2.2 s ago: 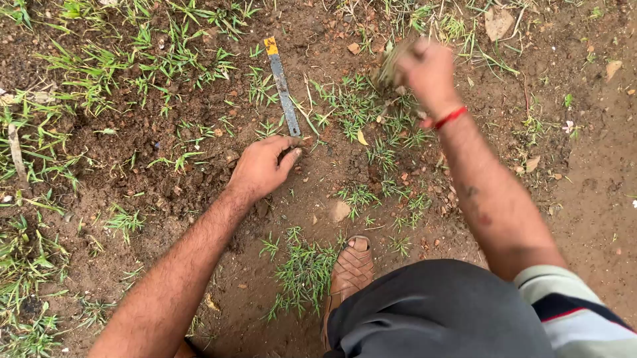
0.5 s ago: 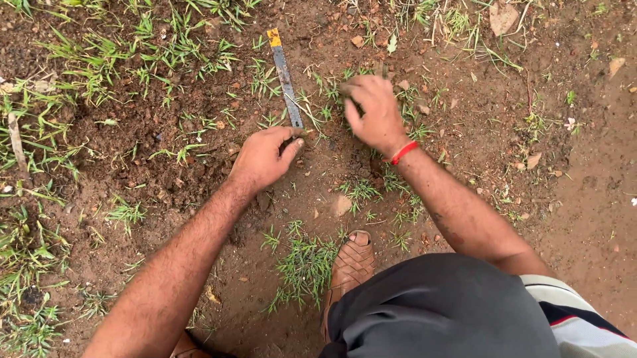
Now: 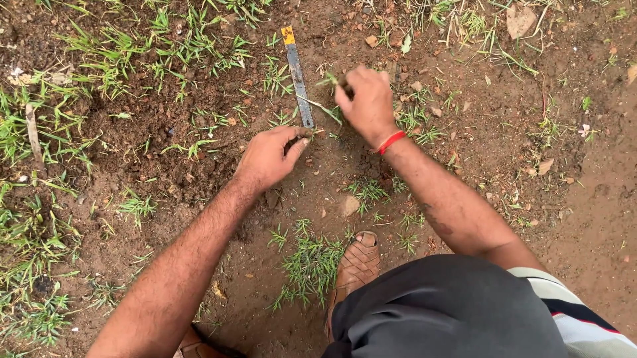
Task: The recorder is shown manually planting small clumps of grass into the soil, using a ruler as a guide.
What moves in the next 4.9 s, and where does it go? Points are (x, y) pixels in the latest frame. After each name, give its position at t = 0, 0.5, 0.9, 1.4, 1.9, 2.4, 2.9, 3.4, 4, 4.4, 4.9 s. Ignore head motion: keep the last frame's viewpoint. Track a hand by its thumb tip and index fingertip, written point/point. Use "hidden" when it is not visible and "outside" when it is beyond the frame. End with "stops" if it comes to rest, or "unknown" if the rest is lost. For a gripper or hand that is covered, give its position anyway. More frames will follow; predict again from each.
pale grass stalk: (320, 107) (320, 107) (320, 107) (320, 107) (320, 107) (320, 107) (320, 107) (320, 107) (320, 107) (294, 108) (315, 100)
small bunch of grass blades: (333, 80) hidden hidden hidden hidden (331, 75) (310, 70) (369, 7) hidden hidden hidden
left hand: (304, 144)/(306, 133) (298, 144)/(299, 133) (245, 147)/(244, 132) (294, 127)/(298, 110) (250, 89)/(252, 77) (247, 115)/(248, 103) (260, 119)/(260, 104) stops
right hand: (338, 87)/(345, 91) (336, 98)/(332, 74) (363, 84)/(370, 80) (355, 118)/(358, 75) (319, 91)/(336, 78) (324, 78)/(332, 76) (307, 76)/(316, 76) (360, 15)/outside (317, 103)/(317, 102) (317, 107)/(324, 106) (340, 84)/(352, 92)

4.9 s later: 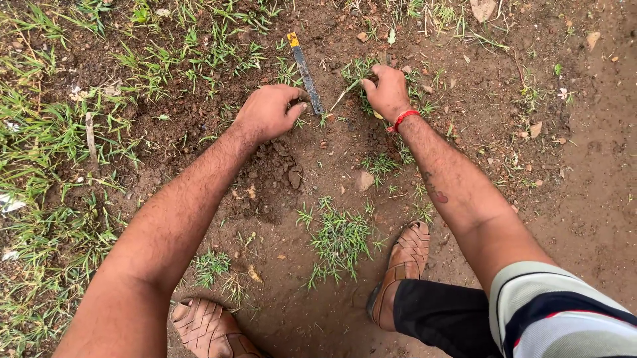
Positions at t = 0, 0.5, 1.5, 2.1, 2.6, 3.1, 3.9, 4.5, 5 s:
pale grass stalk: (346, 92) (351, 89) (359, 82) hidden hidden hidden hidden hidden hidden
left hand: (305, 107)/(304, 99) (304, 108)/(305, 100) (298, 104)/(300, 99) (299, 106)/(298, 100) (298, 104)/(298, 100) (289, 102)/(287, 100) (285, 103)/(283, 100) stops
right hand: (364, 81)/(375, 86) (373, 78)/(375, 75) (389, 71)/(390, 62) (395, 16)/(397, 17) (361, 96)/(348, 84) (363, 91)/(355, 77) (373, 81)/(376, 89) (395, 81)/(389, 76) (367, 101)/(359, 76)

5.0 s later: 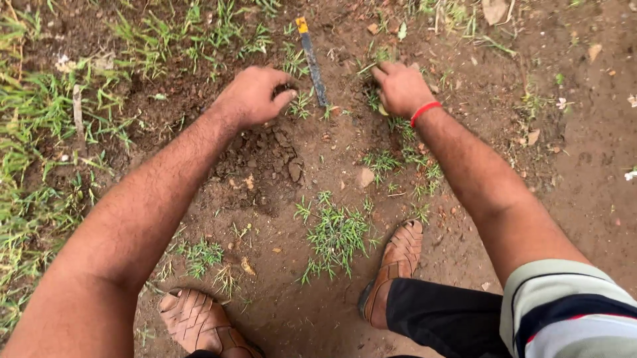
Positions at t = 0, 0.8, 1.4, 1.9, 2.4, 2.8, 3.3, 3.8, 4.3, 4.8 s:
large muddy grass clump: (375, 75) (375, 75) (375, 75) (375, 75) (375, 75) (391, 84) (385, 96) (391, 90) (380, 102) (398, 89)
left hand: (292, 91)/(292, 83) (290, 93)/(292, 89) (293, 87)/(295, 82) (308, 99)/(306, 91) (341, 110)/(335, 94) (346, 110)/(343, 85) (344, 109)/(344, 93) (346, 105)/(344, 91) (343, 110)/(353, 95) (333, 113)/(347, 98)
right hand: (377, 93)/(371, 67) (377, 90)/(382, 85) (368, 61)/(372, 63) (393, 42)/(396, 47) (373, 103)/(366, 72) (356, 101)/(363, 92) (355, 112)/(361, 113) (357, 108)/(364, 108) (349, 109)/(352, 121) (352, 112)/(356, 122)

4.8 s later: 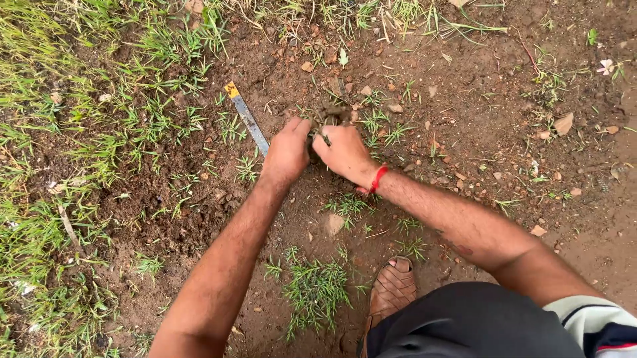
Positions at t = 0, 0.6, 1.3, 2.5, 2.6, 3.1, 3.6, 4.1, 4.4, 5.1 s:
large muddy grass clump: (318, 127) (310, 85) outside hidden hidden hidden hidden hidden hidden hidden
green grass clump with roots: (345, 153) (345, 153) (345, 153) (345, 153) (345, 153) (345, 153) (345, 153) (340, 135) (343, 134) (345, 130)
left hand: (300, 144)/(310, 126) (277, 106)/(275, 90) (260, 117)/(257, 103) (278, 137)/(274, 123) (281, 143)/(276, 129) (294, 141)/(287, 128) (311, 151)/(309, 141) (318, 159)/(318, 146) (320, 157)/(318, 147) (323, 154)/(325, 145)
right hand: (318, 138)/(326, 145) (344, 64)/(349, 56) outside unknown

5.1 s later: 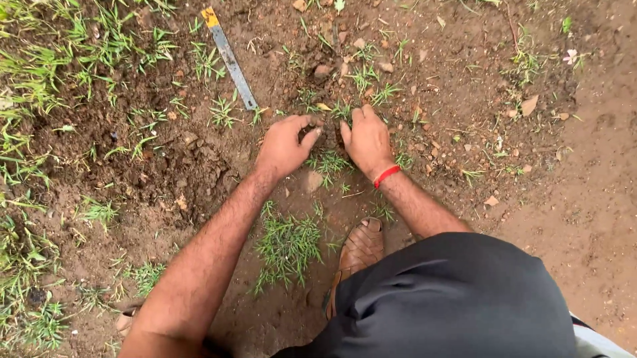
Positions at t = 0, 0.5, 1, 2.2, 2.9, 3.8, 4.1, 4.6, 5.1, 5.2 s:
green grass clump with roots: (343, 111) (341, 112) (375, 82) hidden hidden hidden hidden hidden hidden hidden
small grass tuft: (362, 78) (362, 78) (362, 78) (362, 78) (362, 78) (362, 78) (362, 78) (355, 87) stops
left hand: (315, 133)/(317, 123) (312, 135)/(313, 127) (312, 132)/(312, 121) (310, 141)/(312, 132) (310, 142)/(310, 133) (315, 145)/(313, 136) (318, 148)/(318, 139) (344, 131)/(345, 120) (332, 133)/(335, 123) (333, 133)/(334, 123)
right hand: (340, 126)/(353, 120) (344, 124)/(354, 119) (386, 94)/(399, 95) outside (370, 122)/(352, 102) (360, 98)/(364, 84) (358, 93)/(363, 91) (362, 90)/(368, 90) (358, 95)/(359, 81) (356, 94)/(360, 83)

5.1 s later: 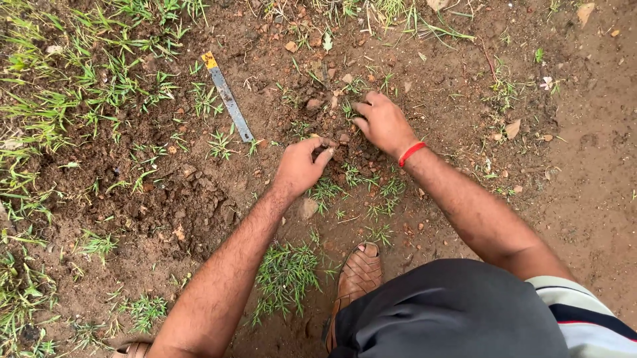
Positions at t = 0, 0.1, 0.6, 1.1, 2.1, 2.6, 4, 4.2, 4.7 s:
small grass tuft: (349, 109) (348, 106) (355, 103) (352, 106) (374, 101) hidden hidden hidden hidden
left hand: (331, 152)/(333, 142) (332, 152)/(333, 143) (333, 157)/(334, 149) (337, 154)/(338, 148) (324, 156)/(324, 150) (312, 150)/(312, 142) (331, 152)/(332, 145) (337, 151)/(338, 143) (332, 152)/(333, 145)
right hand: (354, 118)/(355, 105) (352, 117)/(355, 107) (363, 112)/(367, 107) (358, 114)/(363, 109) (365, 114)/(378, 109) unknown

